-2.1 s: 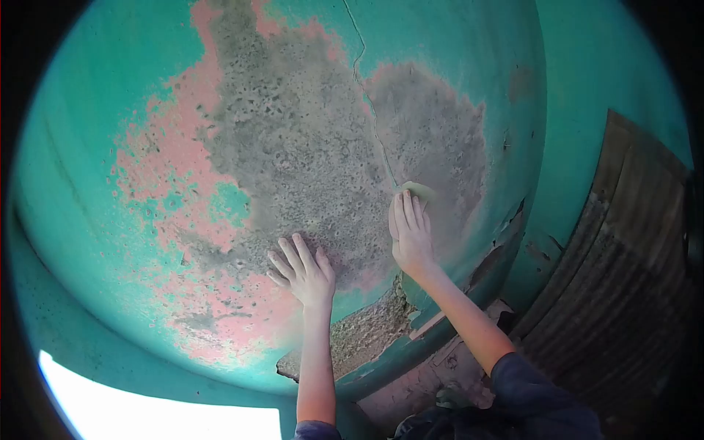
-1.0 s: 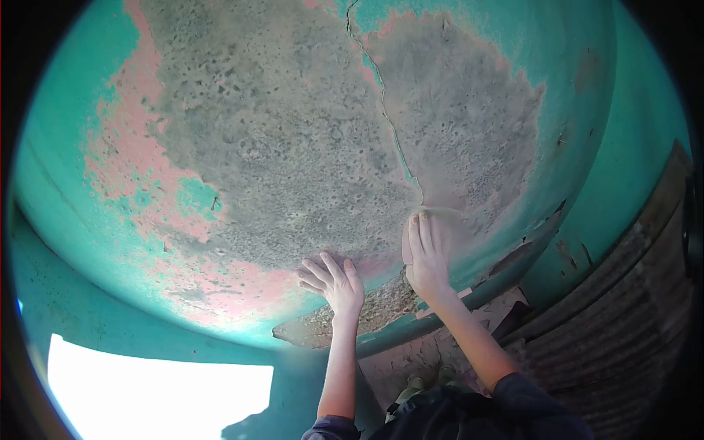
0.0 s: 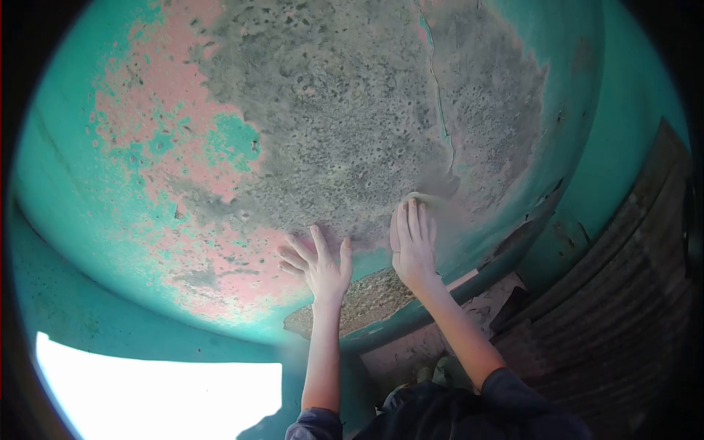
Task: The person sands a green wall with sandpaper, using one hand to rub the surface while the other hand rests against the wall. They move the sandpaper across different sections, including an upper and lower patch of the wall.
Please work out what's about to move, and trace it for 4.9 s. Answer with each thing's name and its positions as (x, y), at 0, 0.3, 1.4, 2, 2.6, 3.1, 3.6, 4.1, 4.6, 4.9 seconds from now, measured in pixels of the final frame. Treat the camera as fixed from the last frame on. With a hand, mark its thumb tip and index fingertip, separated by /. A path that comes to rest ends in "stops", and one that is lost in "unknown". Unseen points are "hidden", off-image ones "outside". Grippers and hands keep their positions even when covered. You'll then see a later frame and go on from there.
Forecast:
pale green sandpaper sheet: (418, 209) (413, 241) (459, 202) (457, 205) (484, 165) (505, 149) (492, 166) (491, 136) (496, 113) (489, 48)
left hand: (346, 245)/(311, 225) (348, 245)/(312, 225) (346, 245)/(313, 226) (349, 244)/(312, 227) (451, 176)/(430, 136) (461, 170)/(437, 130) (462, 176)/(436, 131) (455, 177)/(438, 136) (455, 174)/(440, 135) (458, 166)/(443, 124)
right hand: (402, 243)/(404, 208) (394, 265)/(401, 233) (429, 224)/(446, 198) (437, 227)/(448, 197) (464, 200)/(471, 163) (486, 181)/(495, 144) (476, 198)/(482, 162) (474, 166)/(482, 128) (476, 145)/(488, 104) (467, 87)/(468, 39)

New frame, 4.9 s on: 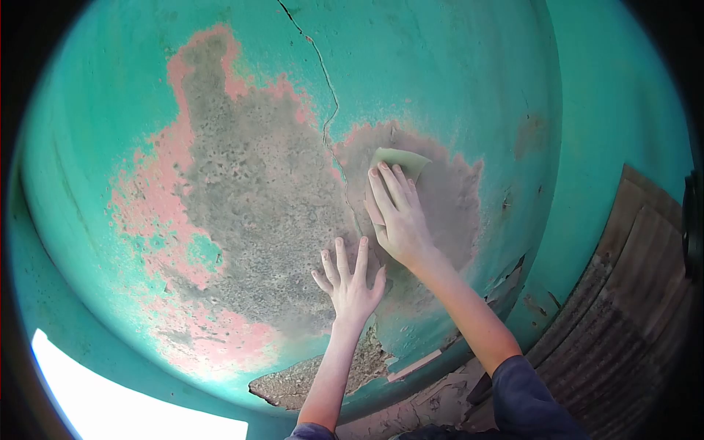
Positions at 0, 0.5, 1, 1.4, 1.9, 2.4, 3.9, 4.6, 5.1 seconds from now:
pale green sandpaper sheet: (398, 173) (375, 140) (379, 153) (375, 140) (377, 136) (378, 132) (372, 128) (372, 142) (369, 131)
left hand: (381, 272)/(364, 241) (350, 233)/(332, 196) (362, 236)/(339, 198) (369, 239)/(344, 202) stops
right hand: (380, 210)/(376, 171) (353, 179)/(349, 139) (365, 189)/(355, 151) (363, 176)/(351, 139) (369, 178)/(353, 142) (369, 168)/(354, 133) (359, 175)/(343, 135) (361, 187)/(349, 151) (358, 178)/(345, 139)

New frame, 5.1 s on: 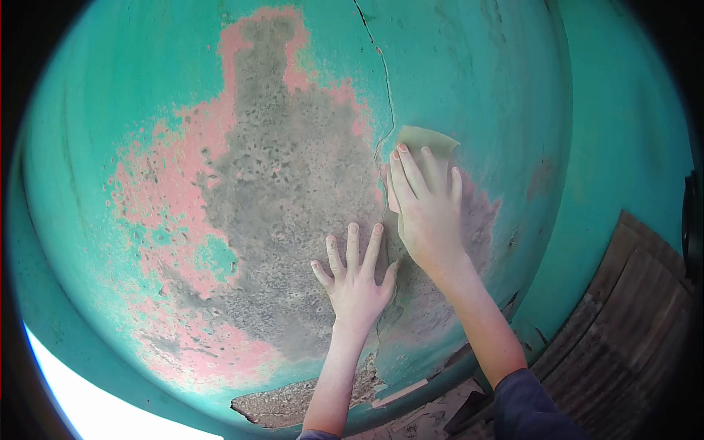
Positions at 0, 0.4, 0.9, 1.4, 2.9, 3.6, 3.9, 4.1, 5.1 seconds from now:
pale green sandpaper sheet: (422, 157) (420, 152) (419, 186) (424, 163) (414, 170) (414, 148) (402, 140) (421, 163) (416, 167)
right hand: (403, 202)/(397, 161) (404, 198)/(396, 159) (406, 223)/(396, 186) (405, 206)/(400, 168) (395, 215)/(386, 174) (415, 191)/(393, 161) (403, 185)/(378, 151) (421, 204)/(401, 171) (410, 208)/(393, 173)

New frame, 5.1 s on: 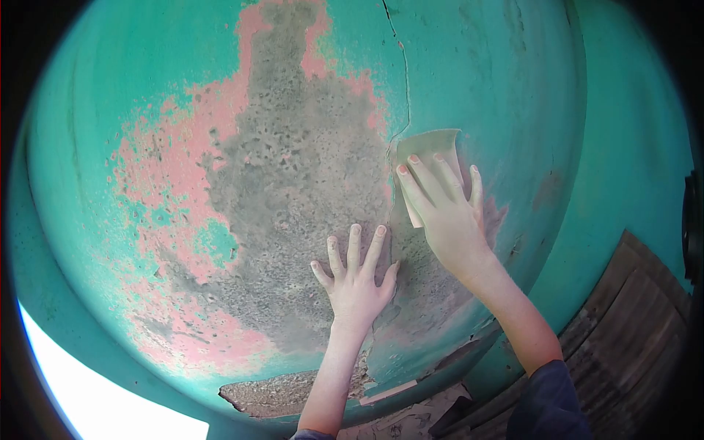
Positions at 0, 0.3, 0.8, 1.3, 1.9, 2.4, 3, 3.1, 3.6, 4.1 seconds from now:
pale green sandpaper sheet: (429, 166) (427, 163) (424, 154) (422, 169) (422, 166) (422, 170) (407, 263) (403, 282) (351, 331) (340, 349)
left hand: (394, 268)/(380, 232) (395, 269)/(380, 231) (395, 269)/(379, 231) (394, 270)/(379, 232) (394, 270)/(379, 232) (394, 271)/(379, 233) (378, 288)/(369, 259) (369, 299)/(358, 272) (307, 354)/(293, 331) (297, 373)/(288, 353)
right hand: (419, 207)/(406, 170) (420, 205)/(404, 168) (409, 195)/(401, 159) (406, 211)/(398, 174) (410, 205)/(399, 169) (405, 209)/(398, 172) (390, 295)/(386, 264) (385, 310)/(384, 283) (332, 350)/(338, 324) (324, 363)/(330, 343)

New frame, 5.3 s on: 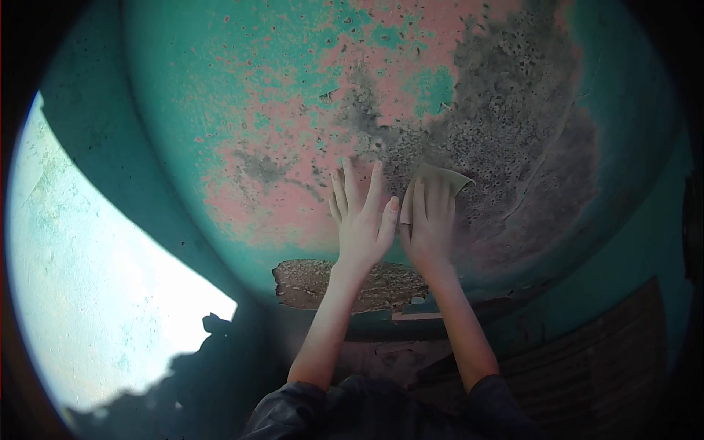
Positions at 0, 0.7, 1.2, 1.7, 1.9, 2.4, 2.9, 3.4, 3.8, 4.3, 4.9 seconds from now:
pale green sandpaper sheet: (435, 190) (414, 145) (410, 152) (411, 136) (418, 156) (446, 199) (448, 226) (468, 206) (481, 189) (485, 219) (496, 243)
left hand: (394, 203)/(378, 167) (385, 207)/(359, 172) (377, 225)/(358, 193) (375, 226)/(360, 196) (375, 225)/(363, 197) (383, 223)/(371, 195) (397, 230)/(379, 200) (406, 235)/(388, 204) (408, 244)/(395, 213) (418, 259)/(408, 227) (501, 234)/(514, 202)
right hand: (406, 211)/(421, 178) (394, 179)/(396, 135) (379, 183)/(392, 141) (377, 167)/(390, 128) (387, 188)/(395, 152) (431, 219)/(441, 183) (426, 245)/(447, 217) (438, 224)/(467, 195) (445, 212)/(477, 179) (452, 235)/(477, 209) (472, 250)/(496, 234)

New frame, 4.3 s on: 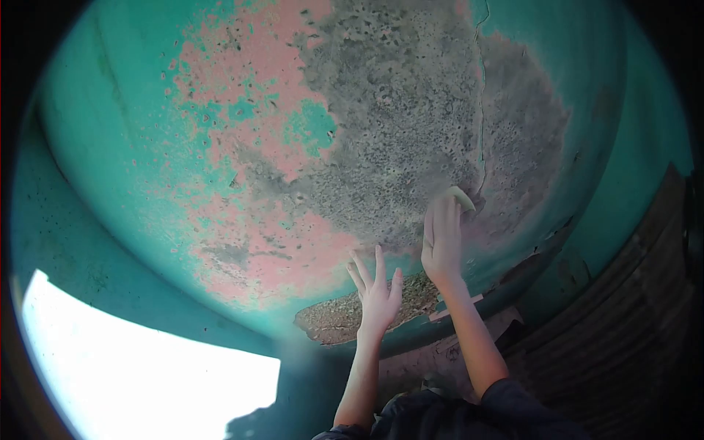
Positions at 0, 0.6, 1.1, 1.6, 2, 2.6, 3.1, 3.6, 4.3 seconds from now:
pale green sandpaper sheet: (452, 206) (482, 219) (498, 215) (511, 219) (514, 210) (514, 196) (504, 197) (492, 183) (493, 176)
left hand: (399, 274)/(378, 248) (474, 214)/(472, 176) (478, 202)/(480, 173) (471, 210)/(482, 187) (487, 222)/(474, 188) (483, 229)/(476, 197) (472, 230)/(467, 199) (456, 218)/(442, 193) (429, 217)/(416, 191)
right hand: (426, 236)/(437, 201) (459, 238)/(478, 211) (477, 235)/(493, 210) (493, 238)/(505, 212) (496, 229)/(509, 203) (499, 220)/(506, 192) (490, 220)/(496, 189) (468, 211)/(481, 180) (463, 201)/(480, 168)

